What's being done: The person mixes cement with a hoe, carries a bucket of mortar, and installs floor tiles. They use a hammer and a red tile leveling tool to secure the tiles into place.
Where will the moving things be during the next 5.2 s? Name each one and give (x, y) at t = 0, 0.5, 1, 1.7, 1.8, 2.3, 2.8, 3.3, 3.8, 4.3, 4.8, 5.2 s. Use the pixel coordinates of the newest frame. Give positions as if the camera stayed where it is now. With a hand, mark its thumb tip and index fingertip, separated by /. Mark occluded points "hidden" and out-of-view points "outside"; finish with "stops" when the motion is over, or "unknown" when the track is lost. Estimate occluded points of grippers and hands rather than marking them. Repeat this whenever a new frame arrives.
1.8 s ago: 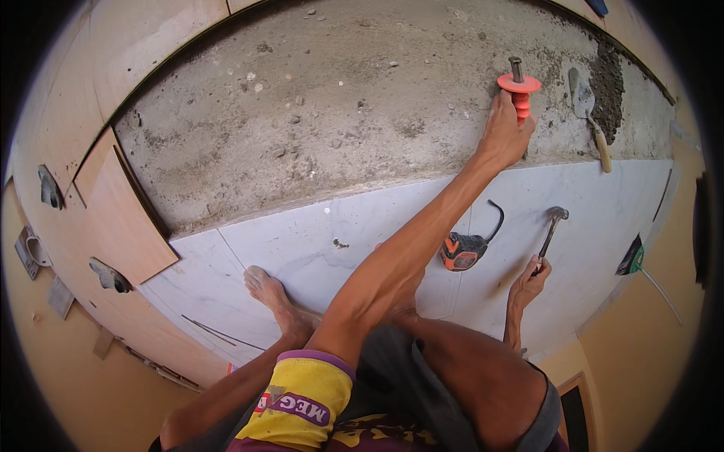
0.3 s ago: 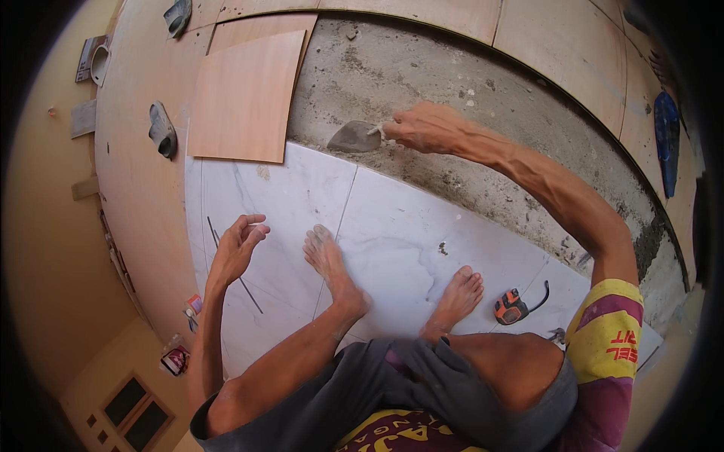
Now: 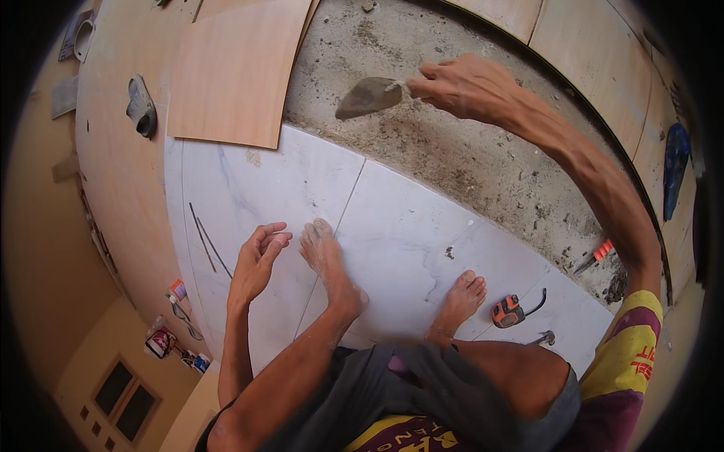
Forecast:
wooden-handled trowel: (395, 92) (414, 102) (484, 135) (575, 233) (590, 235) (564, 191) (355, 47) (537, 132) (564, 181) (559, 178) stops
peach wood-grain floor tile: (231, 70) (231, 70) (231, 70) (231, 70) (231, 70) (231, 70) (231, 70) (231, 70) (231, 70) (242, 77) (249, 78) (256, 79)
left hand: (277, 236)/(279, 226) (277, 236)/(278, 223) (282, 238)/(281, 225) (258, 244)/(256, 231) (260, 241)/(258, 228) (242, 249)/(242, 238) (280, 230)/(279, 215) (265, 223)/(264, 211) (233, 207)/(234, 196) (167, 117)/(164, 115) (176, 86)/(177, 87) (175, 79)/(183, 84)
right hand: (426, 95)/(421, 90) (454, 107)/(439, 103) (528, 157)/(510, 148) (595, 233)/(586, 224) (606, 227)/(599, 216) (566, 219)/(567, 206) (361, 46)/(348, 53) (540, 142)/(525, 137) (558, 182)/(545, 179) (522, 114)/(535, 116) (297, 79)/(303, 79) (327, 75)/(330, 75)

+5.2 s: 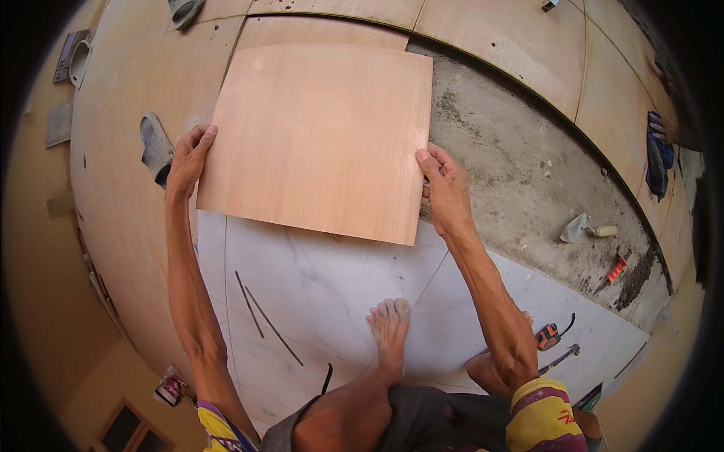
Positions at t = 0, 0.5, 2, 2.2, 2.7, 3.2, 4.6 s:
peach wood-grain floor tile: (320, 138) (466, 151) (459, 146) (462, 147) (460, 150) stops
left hand: (215, 127)/(222, 133) (378, 120)/(379, 121) (375, 123)/(374, 122) (377, 122)/(376, 122) stops
right hand: (424, 151)/(416, 146) (548, 205)/(540, 197) (538, 199)/(532, 191) stops

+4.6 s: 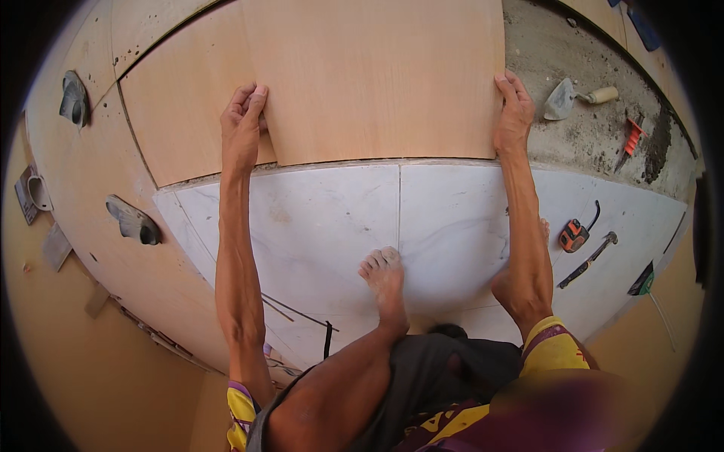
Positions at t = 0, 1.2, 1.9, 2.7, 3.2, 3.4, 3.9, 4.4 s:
wooden-handled trowel: (578, 98) (578, 98) (578, 98) (578, 98) (563, 81) (610, 99) (628, 167) (623, 174)
peach wood-grain floor tile: (379, 68) (375, 61) (372, 57) (374, 45) stops
left hand: (261, 88)/(267, 86) (274, 93)/(257, 84) (264, 86)/(252, 83) (445, 147)/(427, 119) (543, 200)/(534, 193) (565, 230)/(563, 216) (559, 257)/(581, 229) (603, 195)/(609, 184)
right hand: (499, 76)/(493, 69) (490, 75)/(493, 64) (478, 74)/(485, 68) (587, 142)/(595, 115) (567, 83)/(554, 82) (611, 101)/(599, 102) (628, 166)/(620, 166) (627, 177)/(623, 176)

